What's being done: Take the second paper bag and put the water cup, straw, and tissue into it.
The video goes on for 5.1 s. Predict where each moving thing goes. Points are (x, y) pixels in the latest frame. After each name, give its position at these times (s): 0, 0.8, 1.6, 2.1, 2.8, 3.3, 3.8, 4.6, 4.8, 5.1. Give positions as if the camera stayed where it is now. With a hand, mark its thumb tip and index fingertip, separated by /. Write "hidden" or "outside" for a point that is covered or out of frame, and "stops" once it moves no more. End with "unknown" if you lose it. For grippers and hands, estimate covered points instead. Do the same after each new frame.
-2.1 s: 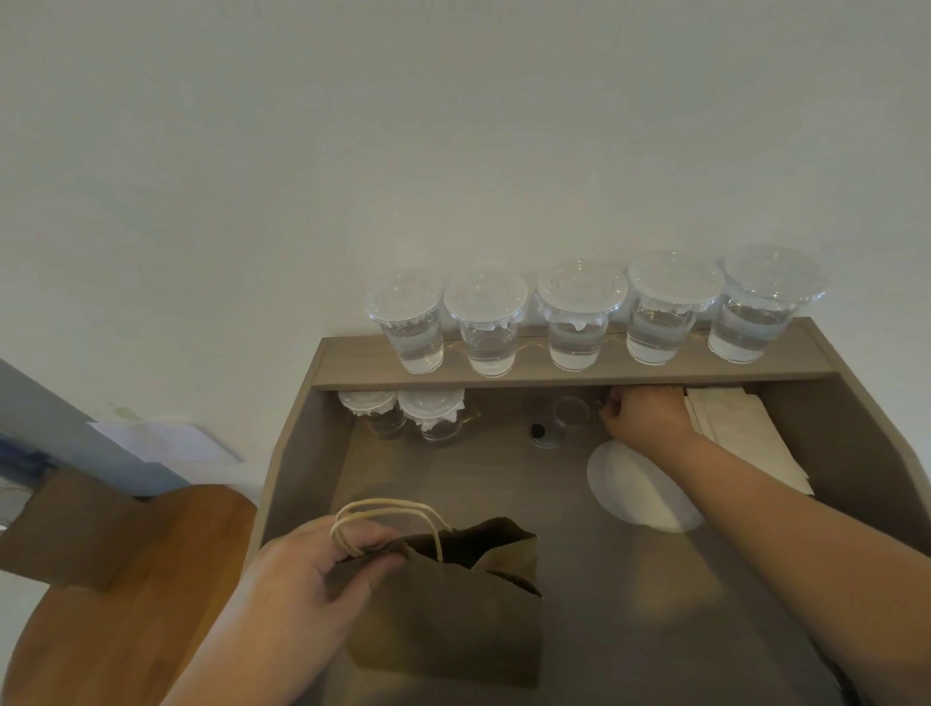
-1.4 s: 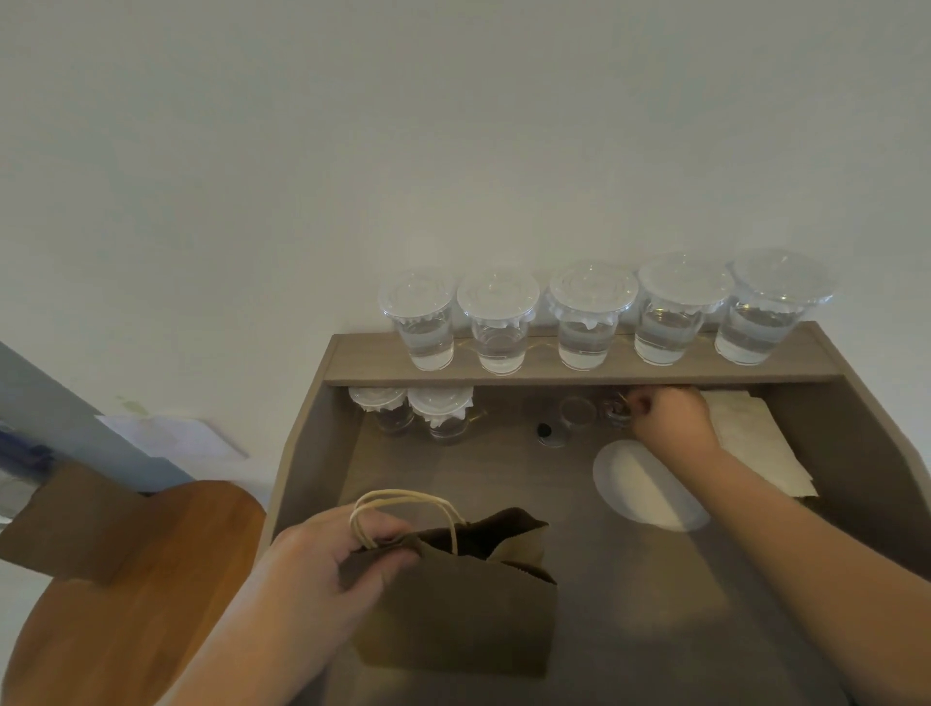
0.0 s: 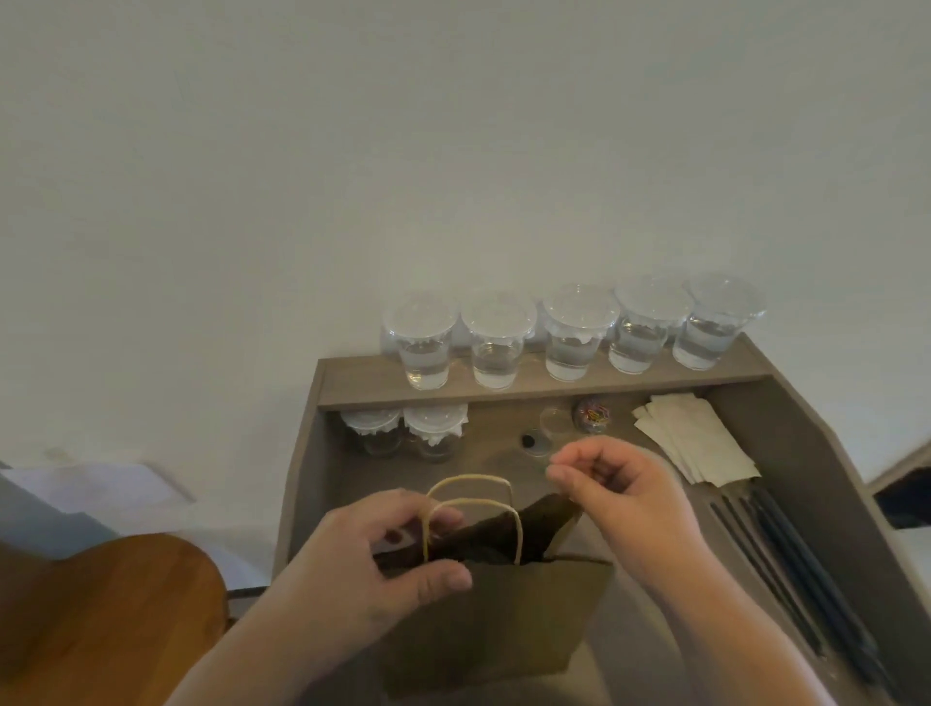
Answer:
brown paper bag: (492, 609) (489, 611) (489, 611) (495, 609) (488, 620) (488, 621) (487, 621) stops
green paper clip: hidden (372, 512) (489, 466) (478, 518) hidden hidden hidden hidden hidden hidden
left hand: (469, 573)/(465, 512) (366, 522)/(363, 500) (474, 494)/(479, 465) (477, 563)/(457, 535) (466, 554)/(455, 553) (469, 550)/(460, 557) (471, 551)/(456, 561) (469, 551)/(464, 550) (469, 551)/(467, 549) (453, 561)/(459, 545)
right hand: (551, 473)/(550, 461) (386, 503)/(377, 502) (510, 461)/(505, 461) (480, 509)/(487, 512) (462, 545)/(477, 550) (455, 546)/(479, 545) (457, 542)/(480, 542) (464, 548)/(478, 559) (464, 552)/(474, 559) (460, 556)/(471, 556)

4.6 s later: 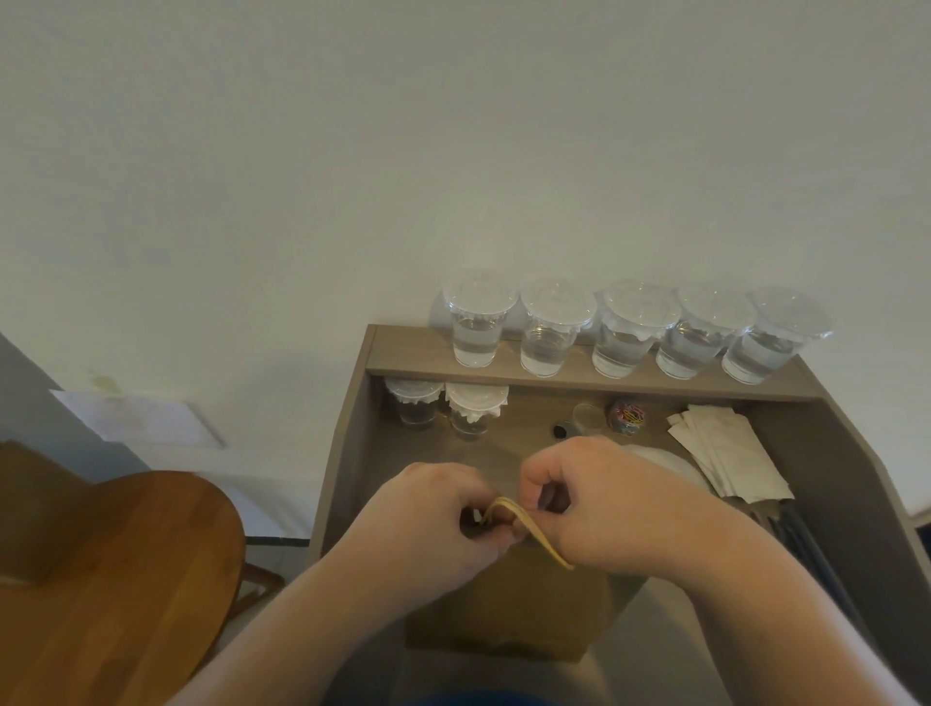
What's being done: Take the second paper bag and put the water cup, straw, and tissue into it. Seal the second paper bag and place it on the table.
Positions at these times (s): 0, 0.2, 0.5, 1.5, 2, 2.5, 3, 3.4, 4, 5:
brown paper bag: (506, 600) (504, 600) (501, 600) (515, 577) (319, 666) outside outside outside (88, 514) (108, 528)
green paper clip: hidden hidden hidden (533, 518) outside outside hidden outside hidden hidden
left hand: (523, 523)/(514, 522) (522, 523)/(517, 522) (505, 531)/(510, 517) (455, 527)/(470, 506) unknown
right hand: (517, 520)/(533, 531) (517, 524)/(526, 531) (510, 527)/(523, 528) (597, 492)/(575, 499) unknown

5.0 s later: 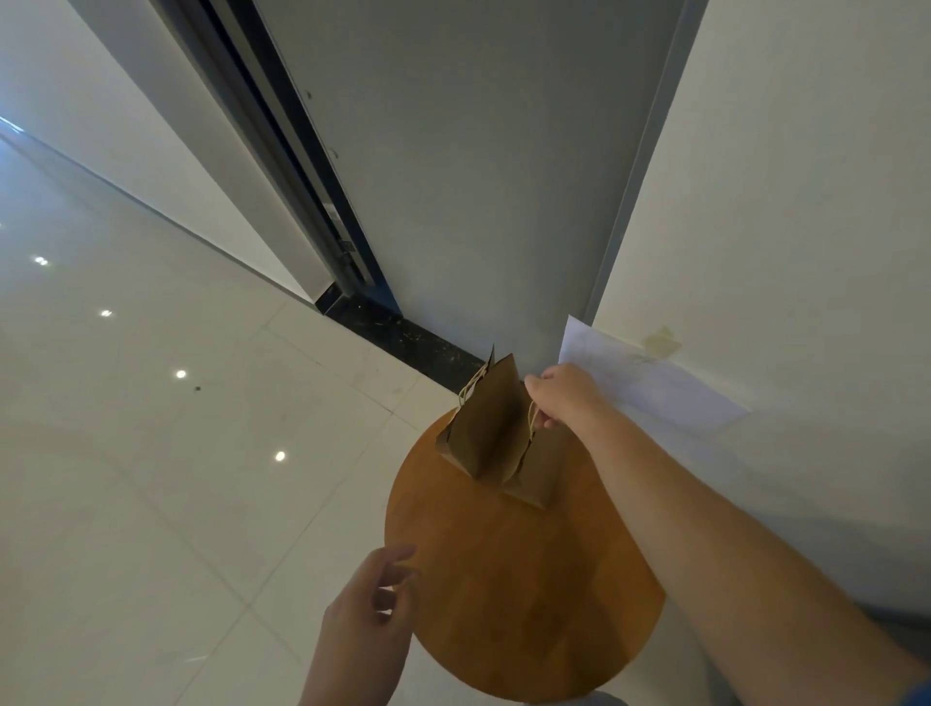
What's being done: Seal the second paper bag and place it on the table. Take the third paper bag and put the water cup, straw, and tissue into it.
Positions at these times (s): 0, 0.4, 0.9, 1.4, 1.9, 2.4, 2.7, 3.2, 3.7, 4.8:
brown paper bag: (538, 459) (534, 445) (540, 436) stops
left hand: (413, 573)/(420, 554) (411, 564)/(418, 547) (398, 566)/(393, 538) outside unknown
right hand: (532, 375)/(533, 398) (544, 371)/(539, 374) (541, 480)/(565, 434) outside unknown

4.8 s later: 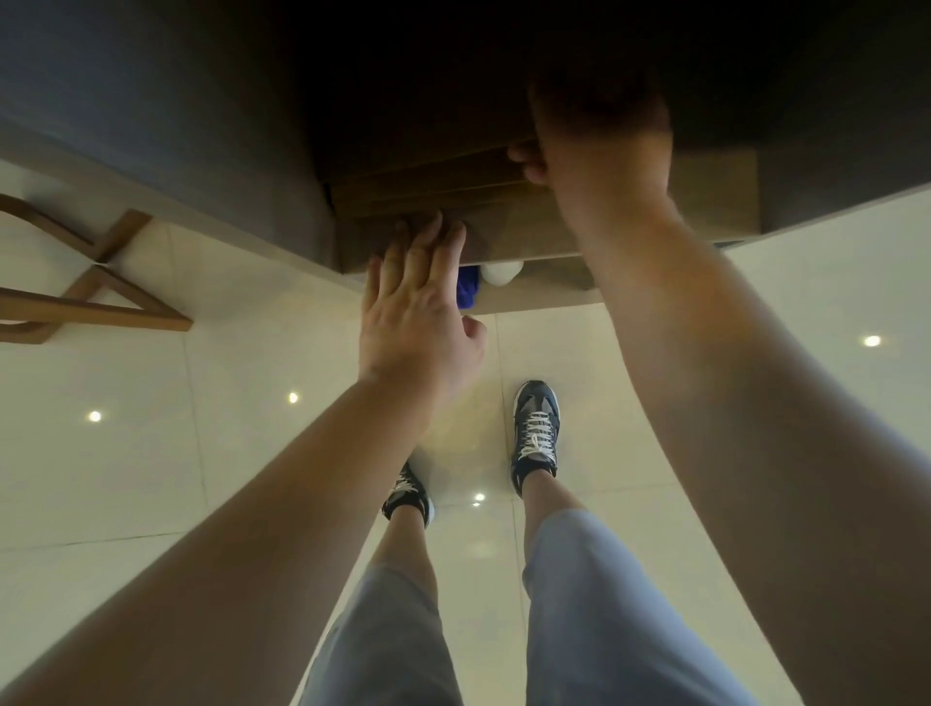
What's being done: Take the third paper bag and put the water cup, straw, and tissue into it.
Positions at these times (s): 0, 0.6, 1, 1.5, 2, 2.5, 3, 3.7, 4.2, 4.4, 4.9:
brown paper bag: (436, 182) (515, 276) (602, 488) hidden hidden hidden hidden hidden hidden hidden hidden
left hand: (478, 314)/(455, 222) (453, 247)/(453, 252) (562, 464)/(551, 449) unknown
right hand: (540, 93)/(545, 104) (643, 387)/(629, 378) (696, 361)/(673, 446) unknown

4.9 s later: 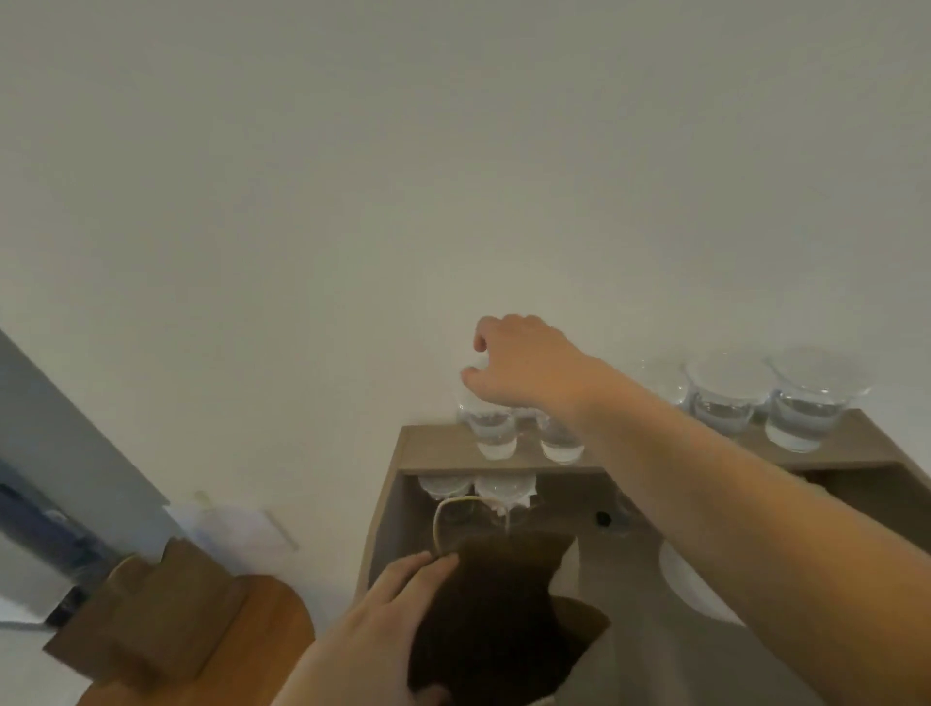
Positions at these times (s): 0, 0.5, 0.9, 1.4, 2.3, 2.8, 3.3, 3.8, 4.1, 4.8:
brown paper bag: (502, 623) (530, 678) stops
lidded plastic water cup: (492, 419) (491, 419) (477, 414) (411, 375) (469, 648) (487, 658) (504, 669) stops
wrapped black straw: outside outside outside outside outside outside outside outside outside (874, 658)
left hand: (468, 680)/(471, 546) (453, 615)/(471, 533) (447, 617)/(472, 542) (439, 662)/(449, 530) (400, 655)/(438, 543) (411, 672)/(442, 558) (396, 615)/(414, 537) (381, 646)/(383, 604) (511, 604)/(534, 522) (726, 632)/(726, 562)
right hand: (468, 369)/(482, 352) (425, 409)/(481, 394) (443, 422)/(464, 395) (357, 392)/(389, 310) (466, 691)/(481, 614) (491, 676)/(480, 621) (445, 587)/(445, 596) (618, 634)/(603, 615) (792, 677)/(798, 643) (878, 681)/(913, 694)

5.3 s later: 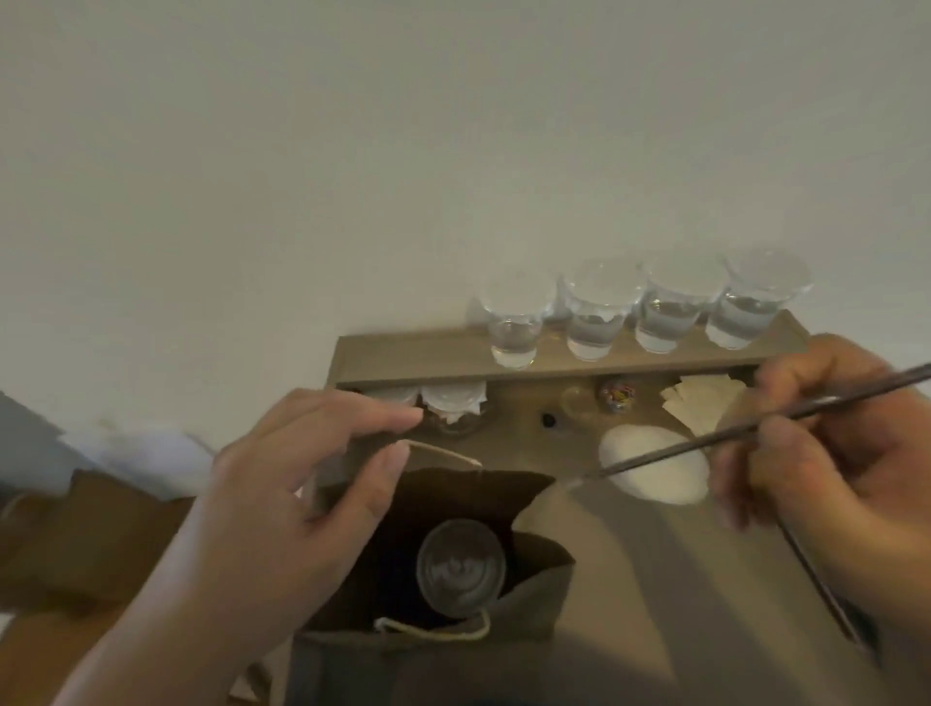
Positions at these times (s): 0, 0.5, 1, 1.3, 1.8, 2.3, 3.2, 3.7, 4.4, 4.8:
white folded tissue: (708, 400) (708, 400) (708, 400) (708, 400) (725, 406) (724, 409) (764, 441) (573, 374) (505, 367) (562, 365)
left hand: (407, 447)/(423, 418) (334, 489)/(360, 442) (702, 518)/(701, 432) (742, 491)/(714, 422) (763, 500)/(725, 429) (726, 509)/(711, 424) (728, 490)/(709, 389) (559, 413)/(556, 360) (527, 451)/(511, 364) (539, 404)/(553, 352)
right hand: (746, 424)/(764, 427) (442, 479)/(420, 455) (739, 450)/(740, 441) (704, 434)/(723, 421) (707, 425)/(719, 423) (715, 430)/(718, 422) (802, 450)/(797, 450) (682, 365)/(642, 376) (585, 375)/(553, 367) (631, 381)/(610, 376)

